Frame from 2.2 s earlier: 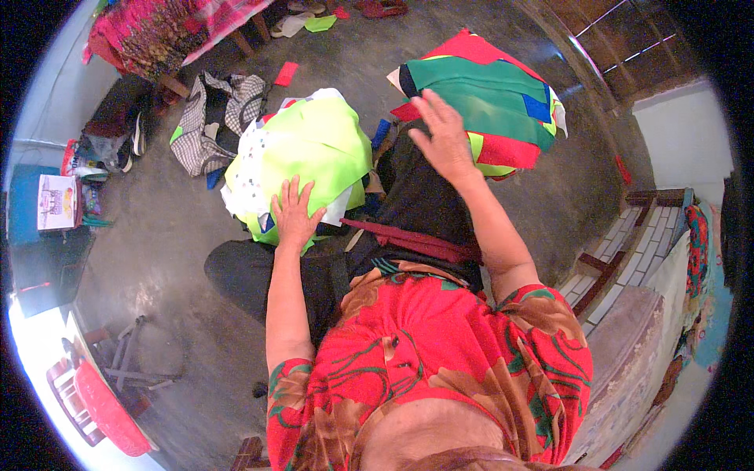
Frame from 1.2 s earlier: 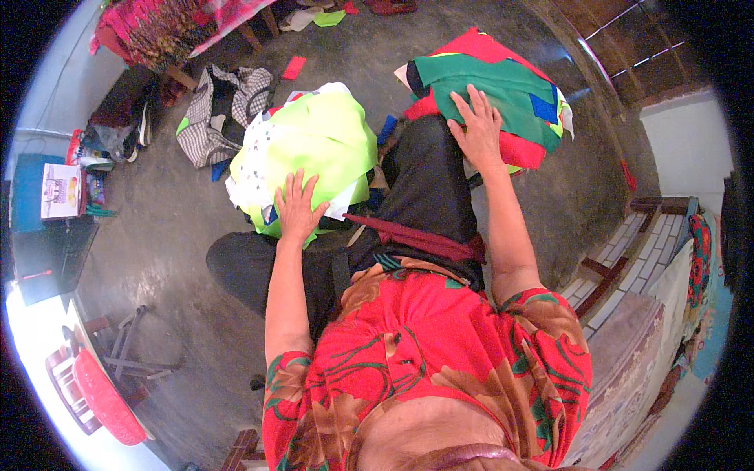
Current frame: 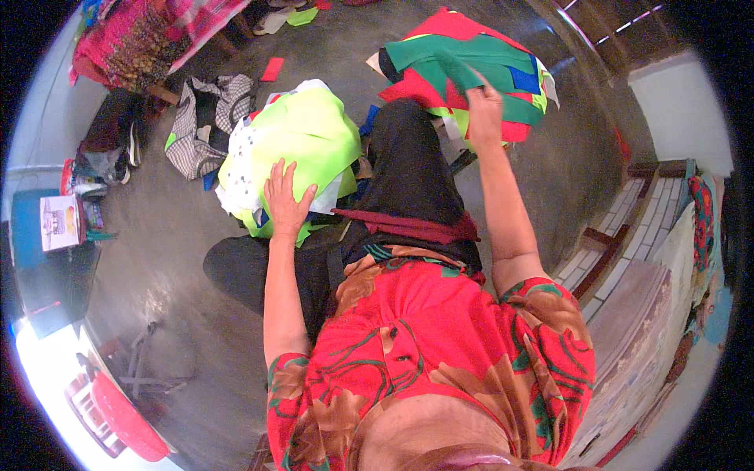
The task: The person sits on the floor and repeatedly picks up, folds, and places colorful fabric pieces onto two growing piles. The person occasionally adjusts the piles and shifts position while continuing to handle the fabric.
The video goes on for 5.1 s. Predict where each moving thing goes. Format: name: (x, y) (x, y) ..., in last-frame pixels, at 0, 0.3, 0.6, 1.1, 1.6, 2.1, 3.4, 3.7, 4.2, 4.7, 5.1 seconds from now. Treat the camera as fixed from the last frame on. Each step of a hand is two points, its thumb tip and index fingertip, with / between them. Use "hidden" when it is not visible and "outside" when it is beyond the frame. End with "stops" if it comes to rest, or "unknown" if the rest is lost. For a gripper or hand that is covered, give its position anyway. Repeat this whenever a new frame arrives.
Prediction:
dark green forked fabric strip: (481, 89) (437, 119) (411, 135) (353, 164) (226, 149) (280, 49) (260, 135) stops
left hand: (313, 187)/(293, 163) (349, 160)/(362, 144) (355, 168)/(359, 163) (282, 172)/(283, 163) (190, 126)/(199, 112) (172, 34)/(182, 20) (264, 193)/(250, 178) (263, 195)/(250, 178) (265, 195)/(251, 177) (206, 250)/(206, 249) (241, 232)/(249, 226)
right hand: (466, 85)/(461, 66) (388, 146)/(374, 125) (375, 195)/(360, 169) (421, 146)/(420, 126) (410, 151)/(411, 125) (410, 152)/(408, 132) (403, 155)/(401, 138) (401, 157)/(401, 140) (445, 78)/(447, 55) (430, 71)/(431, 44) (441, 69)/(441, 44)

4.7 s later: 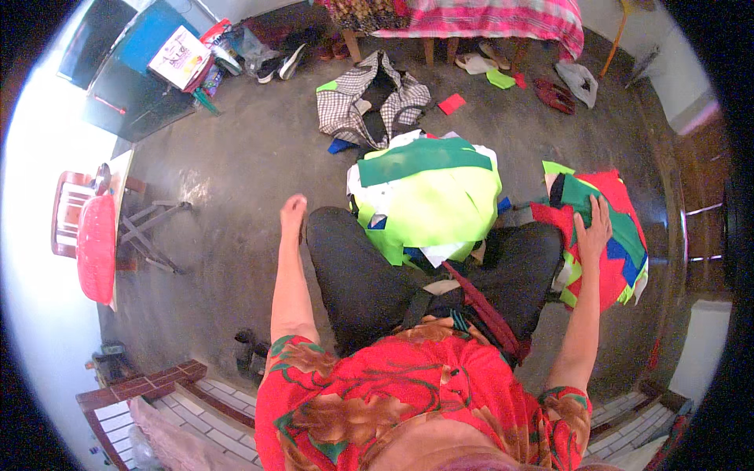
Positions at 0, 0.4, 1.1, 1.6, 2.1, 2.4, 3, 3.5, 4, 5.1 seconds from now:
left hand: (304, 199)/(304, 198) (341, 210)/(351, 211) (331, 226)/(342, 225) (333, 231)/(345, 229) (332, 230)/(346, 228) (333, 228)/(346, 225) (306, 234)/(312, 230) (363, 220)/(355, 204) stops
right hand: (579, 215)/(594, 195) (586, 219)/(599, 200) (588, 224)/(600, 204) (587, 222)/(599, 205) (587, 220)/(600, 203) (586, 218)/(598, 202) (582, 210)/(601, 197) (574, 204)/(590, 187) (579, 201)/(588, 190) (584, 194)/(589, 191)

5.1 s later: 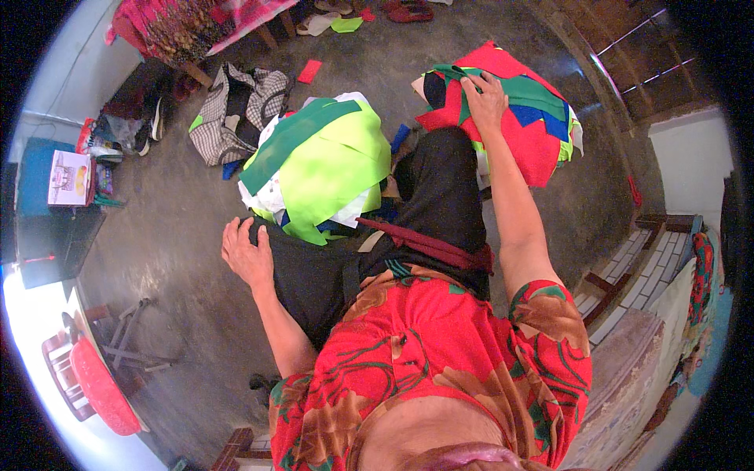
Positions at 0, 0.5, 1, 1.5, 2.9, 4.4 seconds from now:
dark green fabric strip: (516, 91) (517, 92) (517, 106) (468, 133) (330, 134) (303, 147)
left hand: (261, 230)/(250, 222) (262, 229)/(250, 221) (295, 208)/(286, 197) (388, 164)/(405, 170) (271, 179)/(266, 160) (272, 201)/(267, 186)
right hand: (463, 81)/(468, 76) (467, 79)/(471, 74) (470, 110)/(473, 103) (421, 178)/(420, 166) (399, 85)/(407, 76) (427, 146)/(427, 130)

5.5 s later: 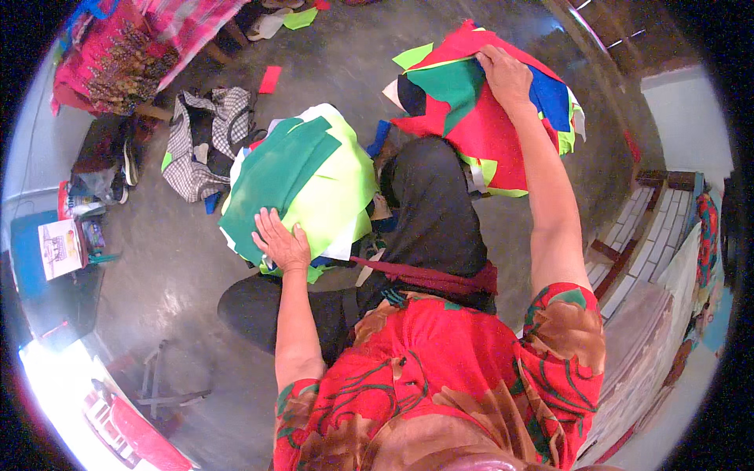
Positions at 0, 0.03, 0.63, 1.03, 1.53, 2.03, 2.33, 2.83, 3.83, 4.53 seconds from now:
red fabric piece: (474, 44) (473, 42) (417, 99) (349, 205) (365, 220) (324, 241) (310, 246) (316, 213) (307, 189) (302, 189)
left hand: (296, 224)/(271, 209) (296, 224)/(272, 209) (295, 217)/(271, 203) (338, 242)/(314, 210) (358, 254)/(342, 218) (297, 269)/(292, 261) (246, 281)/(244, 276) (250, 269)/(244, 265) (298, 238)/(278, 226) (324, 236)/(294, 211)
right hand: (479, 55)/(485, 52) (480, 54)/(486, 51) (427, 83)/(426, 83) (341, 212)/(344, 219) (352, 242)/(336, 241) (366, 242)/(355, 236) (373, 223)/(364, 218) (369, 165)/(360, 153) (343, 205)/(311, 177) (334, 198)/(308, 174)

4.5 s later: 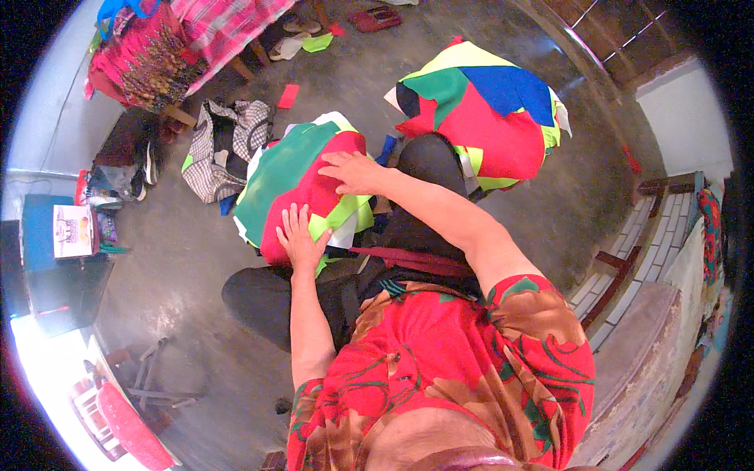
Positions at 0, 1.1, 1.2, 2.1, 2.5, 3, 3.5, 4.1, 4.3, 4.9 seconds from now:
neon lime fabric strip: (462, 57) (474, 56) (475, 56) (407, 38) (333, 244) (329, 243) (323, 229) (331, 217) stops
right hand: (340, 194)/(319, 171) (428, 68)/(433, 64) (430, 67)/(433, 65) (424, 18)/(407, 18) (329, 227)/(334, 219) (358, 234)/(350, 224) (380, 175)/(373, 169) (364, 145)/(360, 139) (362, 152)/(359, 146) (361, 167)/(354, 155)

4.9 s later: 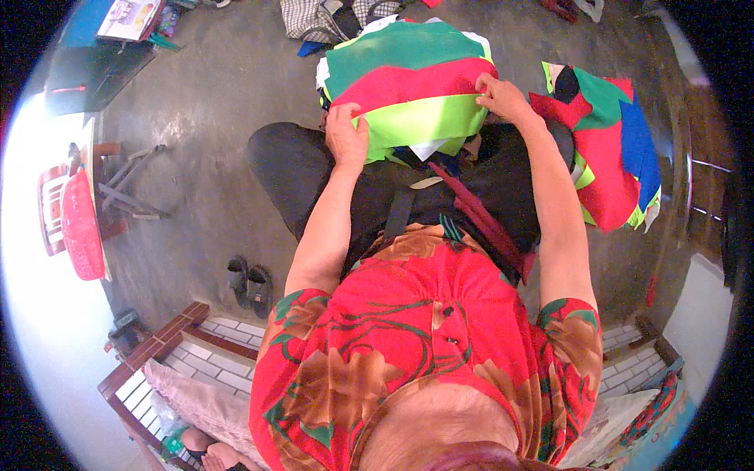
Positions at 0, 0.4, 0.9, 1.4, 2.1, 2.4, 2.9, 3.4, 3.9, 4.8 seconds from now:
left hand: (362, 119)/(356, 110) (391, 131)/(387, 122) (316, 139)/(293, 122) (302, 150)/(278, 135) (307, 146)/(286, 130) (309, 143)/(290, 124) (336, 58)/(330, 43) unknown
right hand: (479, 102)/(479, 88) (478, 108)/(478, 97) (478, 92)/(484, 92) (474, 109)/(476, 102) (472, 96)/(480, 95) (463, 93)/(474, 94) (467, 93)/(472, 92) (467, 97)/(469, 95) (469, 97)/(472, 94) (463, 104)/(467, 98)

